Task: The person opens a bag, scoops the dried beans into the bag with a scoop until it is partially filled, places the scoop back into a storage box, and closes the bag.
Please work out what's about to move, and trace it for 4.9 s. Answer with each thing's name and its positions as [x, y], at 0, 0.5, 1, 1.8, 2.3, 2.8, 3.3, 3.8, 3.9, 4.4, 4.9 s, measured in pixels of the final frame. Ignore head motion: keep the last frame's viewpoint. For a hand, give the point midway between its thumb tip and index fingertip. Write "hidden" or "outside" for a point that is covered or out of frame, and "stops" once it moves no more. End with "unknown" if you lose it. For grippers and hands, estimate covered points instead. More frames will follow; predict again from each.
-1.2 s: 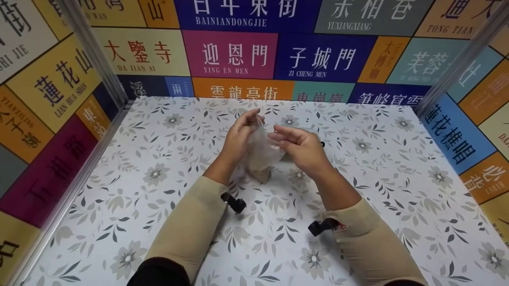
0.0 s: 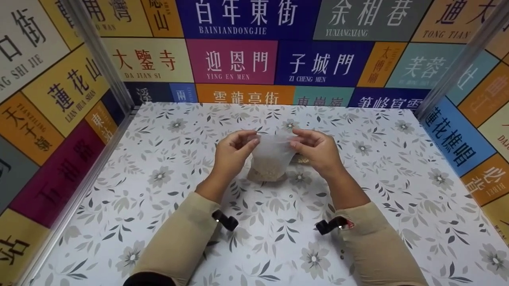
left hand: [263, 133] [259, 134] [259, 133] [264, 136] [264, 137] [265, 136] [273, 140] stops
right hand: [296, 133] [297, 133] [296, 133] [287, 137] [287, 137] [286, 138] [280, 140] stops

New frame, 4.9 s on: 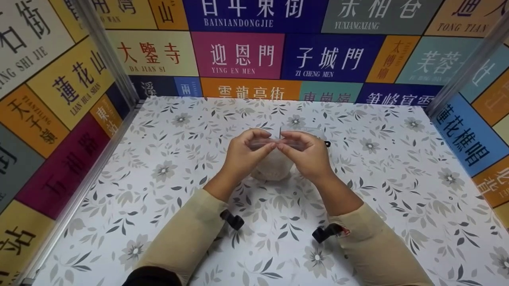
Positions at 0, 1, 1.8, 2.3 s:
translucent plastic bag of dried beans: [274, 161] [273, 154] [250, 148] [247, 146]
left hand: [278, 137] [262, 127] [235, 118] [231, 118]
right hand: [284, 136] [299, 128] [276, 120] [274, 119]

